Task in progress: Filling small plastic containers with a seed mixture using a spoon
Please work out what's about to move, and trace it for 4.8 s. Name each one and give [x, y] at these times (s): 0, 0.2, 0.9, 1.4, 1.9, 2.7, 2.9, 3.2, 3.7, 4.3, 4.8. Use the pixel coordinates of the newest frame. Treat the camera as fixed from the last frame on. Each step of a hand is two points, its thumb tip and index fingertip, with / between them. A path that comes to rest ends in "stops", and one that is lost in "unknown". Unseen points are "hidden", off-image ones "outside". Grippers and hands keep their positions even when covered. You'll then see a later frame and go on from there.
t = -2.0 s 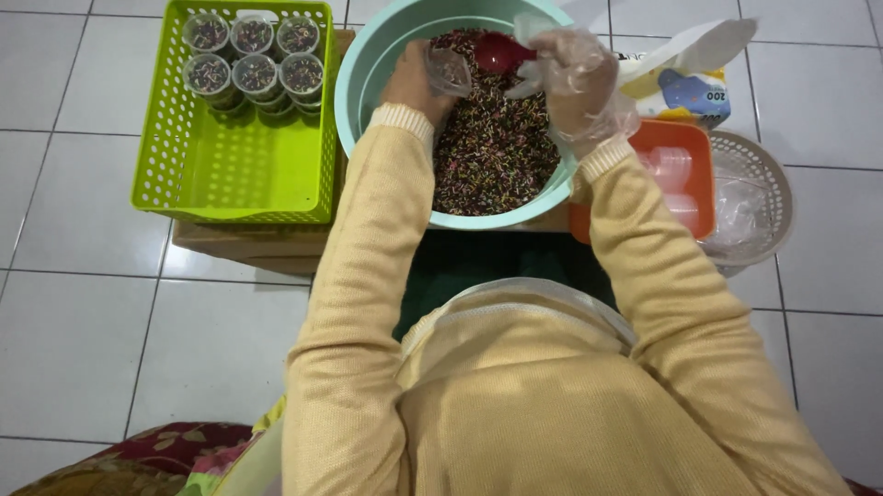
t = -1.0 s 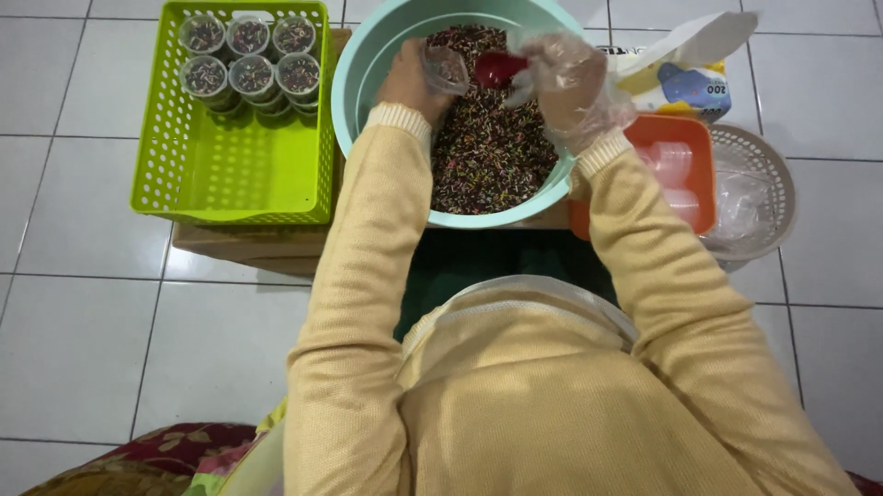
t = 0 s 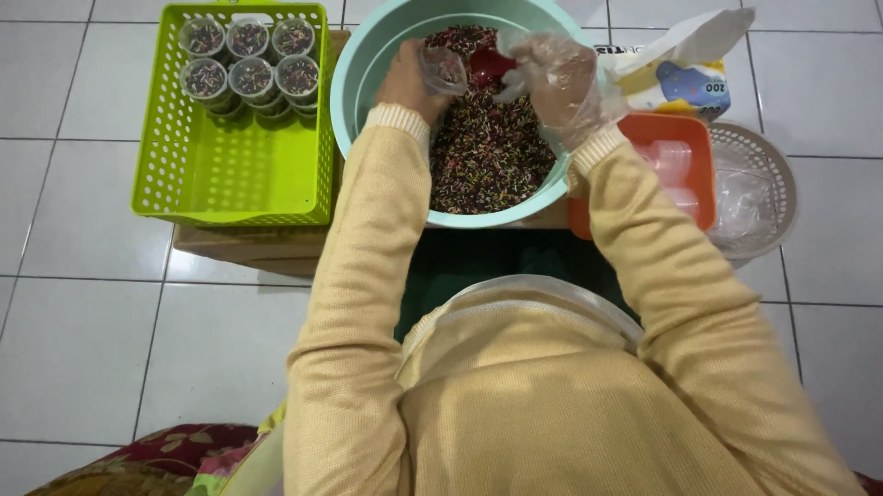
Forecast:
red plastic spoon: [491, 65] [492, 59] [492, 66] [475, 27] [490, 68] [493, 71] [488, 71] [491, 26] [490, 63] [493, 40] [489, 35]
right hand: [531, 51]/[516, 46] [544, 49]/[532, 43] [551, 79]/[531, 45] [539, 39]/[527, 29] [532, 45]/[523, 42] [527, 53]/[512, 47] [565, 74]/[538, 46] [542, 31]/[530, 27] [522, 30]/[504, 27] [534, 16]/[527, 17] [529, 7]/[511, 16]

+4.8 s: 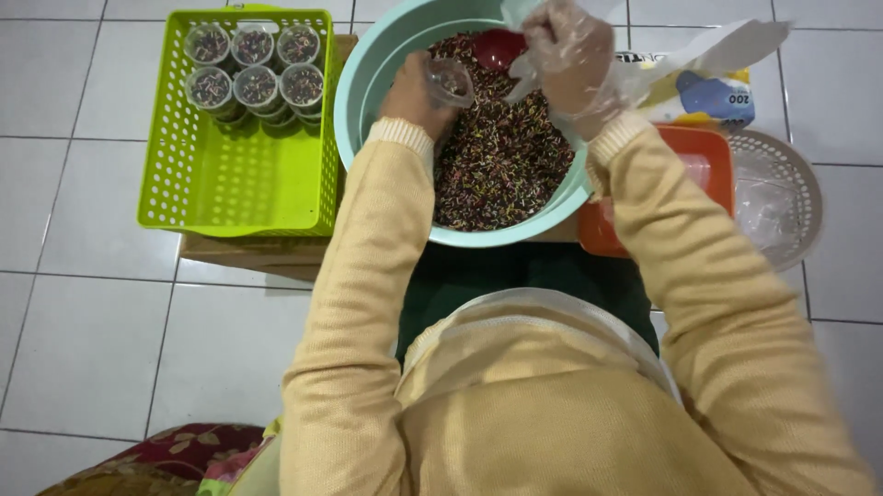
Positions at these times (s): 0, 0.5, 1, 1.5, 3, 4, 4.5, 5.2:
red plastic spoon: [501, 48] [505, 46] [501, 76] [484, 38] [499, 66] [504, 60] [500, 54] [477, 42]
right hand: [543, 20]/[524, 29] [546, 28]/[537, 27] [530, 50]/[517, 59] [537, 26]/[518, 29] [536, 36]/[526, 44] [532, 36]/[523, 41] [541, 44]/[525, 35] [529, 36]/[511, 36]

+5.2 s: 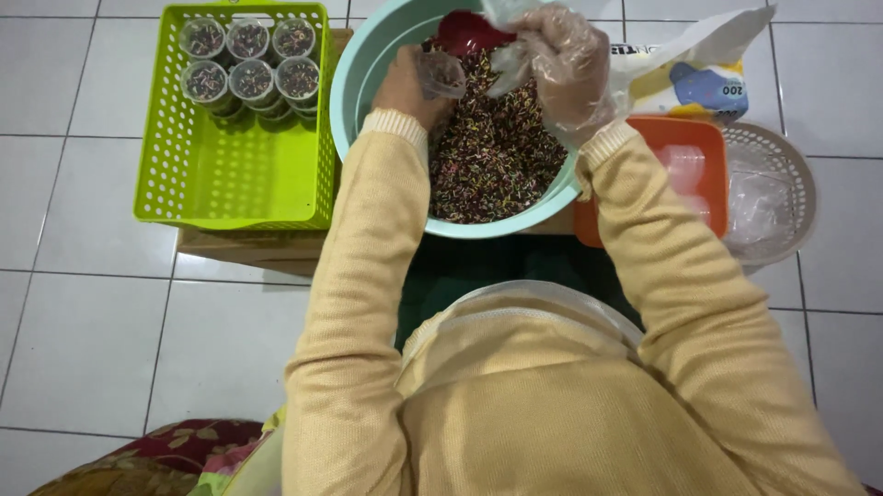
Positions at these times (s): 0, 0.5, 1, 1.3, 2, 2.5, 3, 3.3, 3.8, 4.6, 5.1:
red plastic spoon: [469, 33] [491, 51] [496, 54] [493, 53] [494, 71] [475, 34] [493, 65] [472, 27] [494, 67] [498, 63] [501, 60]
right hand: [521, 27]/[502, 27] [534, 31]/[521, 29] [521, 30]/[506, 30] [542, 26]/[525, 33] [536, 43]/[520, 50] [522, 28]/[504, 24] [561, 58]/[533, 40] [528, 34]/[503, 25] [551, 63]/[523, 49] [539, 29]/[512, 27] [549, 70]/[527, 33]

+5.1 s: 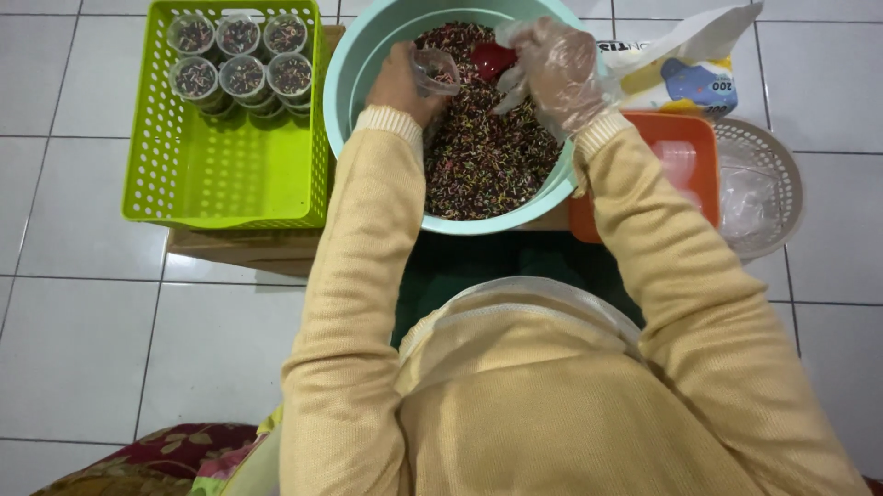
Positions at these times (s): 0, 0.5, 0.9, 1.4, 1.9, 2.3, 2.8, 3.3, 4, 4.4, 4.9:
red plastic spoon: [494, 59] [470, 24] [494, 50] [490, 42] [480, 19] [493, 51] [475, 21] [488, 59] [482, 31] [484, 52] [472, 21]
left hand: [442, 99]/[407, 47] [444, 101]/[409, 49] [443, 100]/[409, 48] [445, 99]/[408, 48] [441, 100]/[409, 48] [446, 100]/[409, 46] [442, 101]/[408, 48] [446, 100]/[409, 47] [446, 97]/[407, 45] [443, 98]/[426, 55] [445, 100]/[416, 52]
right hand: [542, 69]/[520, 32] [517, 31]/[494, 26] [542, 49]/[512, 32] [523, 31]/[503, 30] [526, 23]/[510, 23] [527, 41]/[507, 32] [525, 28]/[508, 22] [545, 58]/[503, 46] [569, 74]/[530, 33] [523, 41]/[507, 39] [557, 47]/[510, 20]

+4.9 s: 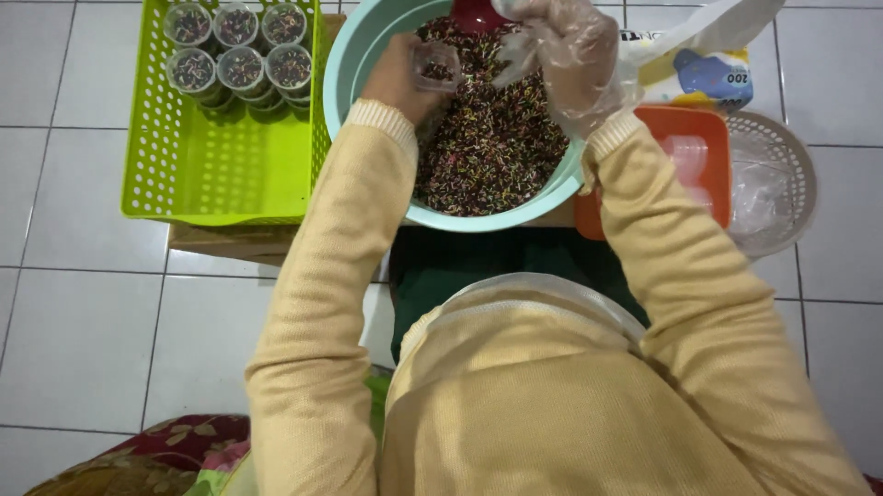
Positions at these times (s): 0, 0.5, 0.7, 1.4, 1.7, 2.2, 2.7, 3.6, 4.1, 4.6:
red plastic spoon: [480, 14] [495, 50] [497, 46] [491, 53] [491, 6] [493, 49] [483, 10] [486, 15] [488, 54] [464, 11]
small clear plastic cup with clear bag: [435, 66] [416, 44] [404, 44] [429, 59] [433, 57] [434, 56] [429, 56] stops
left hand: [451, 93]/[421, 43] [430, 71]/[409, 17] [427, 66]/[399, 11] [442, 89]/[409, 33] [439, 94]/[408, 36] [444, 90]/[410, 32] [441, 85]/[406, 39] stops
right hand: [568, 40]/[520, 13] [525, 34]/[509, 36] [525, 30]/[507, 34] [516, 36]/[500, 40] [530, 11]/outside [515, 25]/[504, 32] [557, 8]/[520, 9] [531, 11]/[513, 12] [511, 40]/[501, 48] [519, 18]/[500, 16]

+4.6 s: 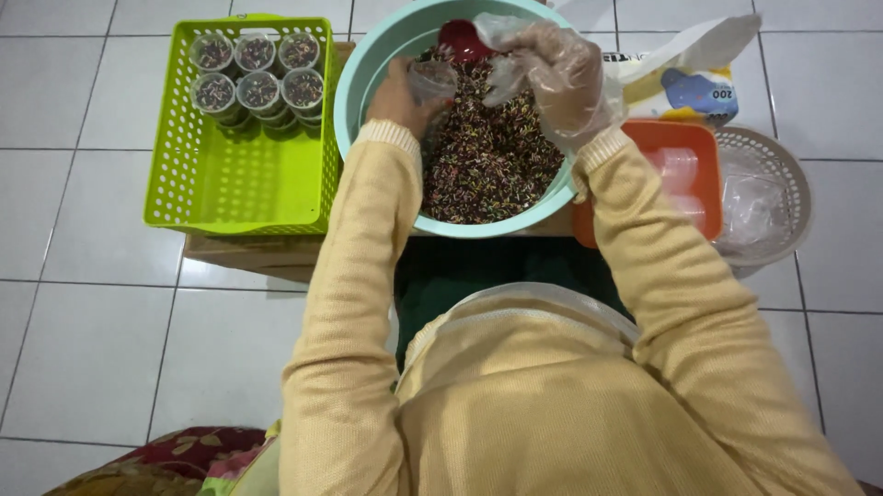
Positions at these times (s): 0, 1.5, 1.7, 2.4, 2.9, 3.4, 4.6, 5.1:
red plastic spoon: [466, 40] [491, 68] [475, 36] [491, 72] [489, 49] [489, 63] [465, 46] [491, 78]
right hand: [517, 46]/[500, 44] [554, 76]/[514, 56] [520, 51]/[502, 41] [542, 51]/[521, 59] [527, 46]/[503, 42] [576, 64]/[520, 51] [517, 53]/[498, 51] [534, 67]/[510, 63]

